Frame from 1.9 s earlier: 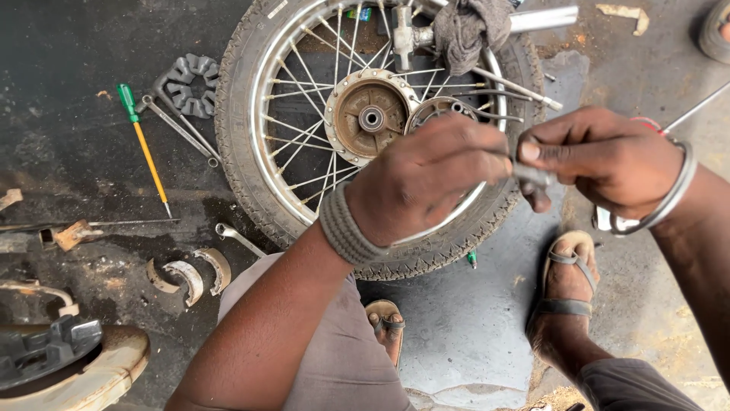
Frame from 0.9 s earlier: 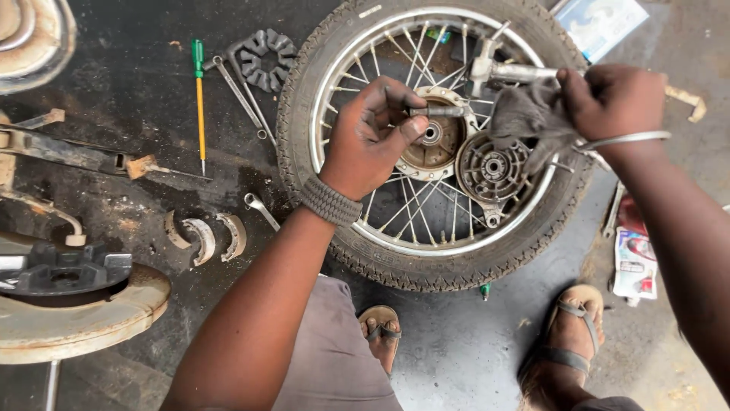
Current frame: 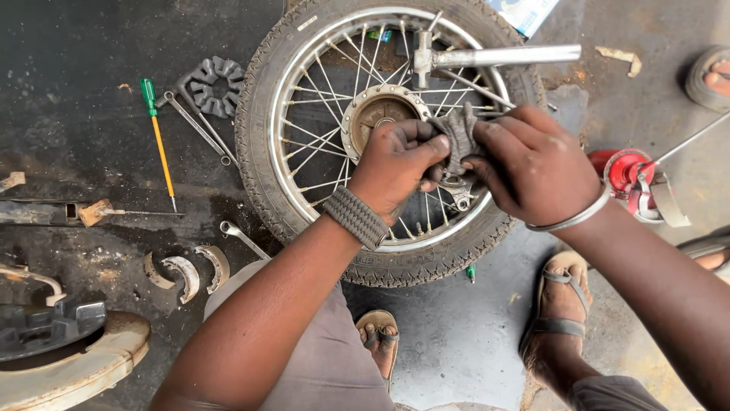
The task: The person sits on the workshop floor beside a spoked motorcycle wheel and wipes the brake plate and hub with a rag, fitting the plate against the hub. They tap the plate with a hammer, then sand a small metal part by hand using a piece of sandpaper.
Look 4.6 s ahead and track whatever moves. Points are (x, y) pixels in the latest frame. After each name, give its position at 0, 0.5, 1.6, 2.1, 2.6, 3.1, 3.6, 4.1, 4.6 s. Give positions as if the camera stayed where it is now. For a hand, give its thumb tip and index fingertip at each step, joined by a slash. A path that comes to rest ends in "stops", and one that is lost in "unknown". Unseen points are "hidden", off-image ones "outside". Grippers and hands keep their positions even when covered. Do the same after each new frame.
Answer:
small metal brake cam shaft: hidden hidden (476, 165) (452, 158) (449, 133) (458, 146) (487, 165) (472, 151) (485, 174)
grey cloth rag: (459, 139) (491, 153) (509, 172) (497, 249) (510, 251) stops
red sandpaper piece: (668, 205) (668, 205) (668, 205) (668, 205) (665, 199) (663, 195) (540, 162) (495, 150) (530, 146)
left hand: (446, 142)/(449, 150) (482, 159)/(482, 159) (474, 180)/(477, 158) (446, 167)/(445, 157) (436, 141)/(429, 128) (447, 150)/(458, 127) (473, 151)/(485, 141) (460, 146)/(464, 135) (486, 174)/(488, 161)
right hand: (475, 163)/(477, 127) (505, 153)/(503, 136) (508, 180)/(505, 155) (499, 228)/(498, 231) (647, 204)/(649, 185) (666, 211)/(673, 209) (574, 162)/(574, 146) (513, 186)/(500, 157) (544, 143)/(538, 135)

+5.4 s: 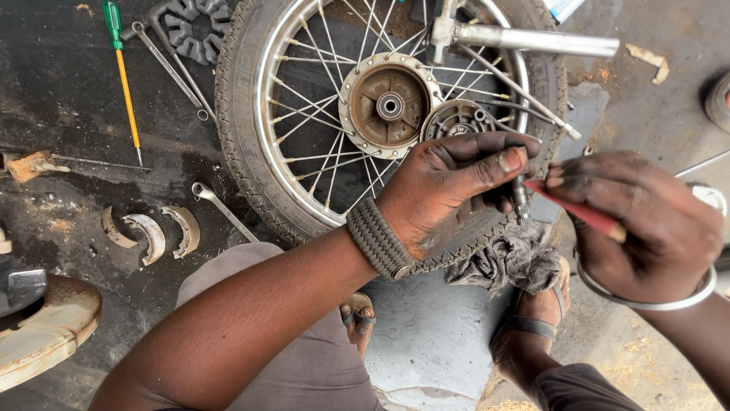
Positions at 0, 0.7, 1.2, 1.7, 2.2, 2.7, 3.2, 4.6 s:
small metal brake cam shaft: (519, 192) (521, 201) (520, 196) (526, 200) (522, 197) (518, 205) (511, 177) (501, 150)
red sandpaper piece: (576, 210) (561, 220) (568, 220) (580, 224) (577, 218) (567, 223) (549, 197) (551, 158)
left hand: (510, 162)/(531, 153) (521, 171)/(533, 161) (518, 170)/(531, 161) (516, 171)/(532, 163) (516, 171)/(533, 165) (512, 173)/(530, 164) (503, 146)/(521, 139) (476, 118)/(496, 102)
right hand: (571, 189)/(572, 176) (536, 217)/(542, 197) (536, 221)/(544, 204) (573, 207)/(568, 198) (569, 196)/(562, 192) (569, 195)/(560, 191) (529, 177)/(538, 166) (540, 131)/(540, 135)

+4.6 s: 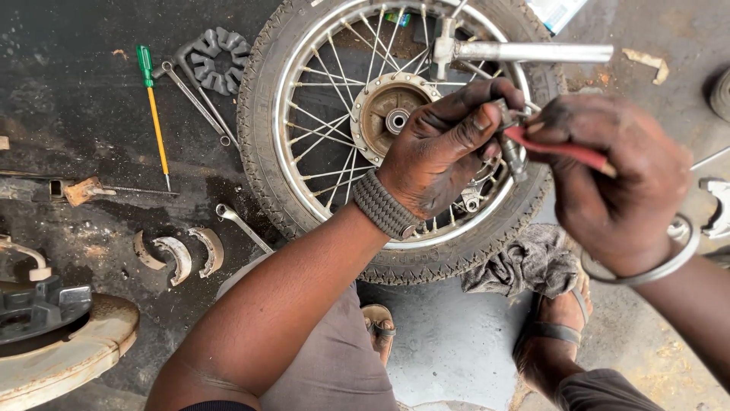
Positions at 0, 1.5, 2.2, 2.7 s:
small metal brake cam shaft: (510, 146) (496, 133) (493, 130) (489, 132)
red sandpaper piece: (559, 150) (537, 196) (535, 192) (518, 188)
left hand: (484, 117)/(503, 100) (508, 143)/(514, 135) stops
right hand: (547, 126)/(547, 130) (507, 192)/(514, 167) (498, 192)/(503, 173) (496, 199)/(497, 181)

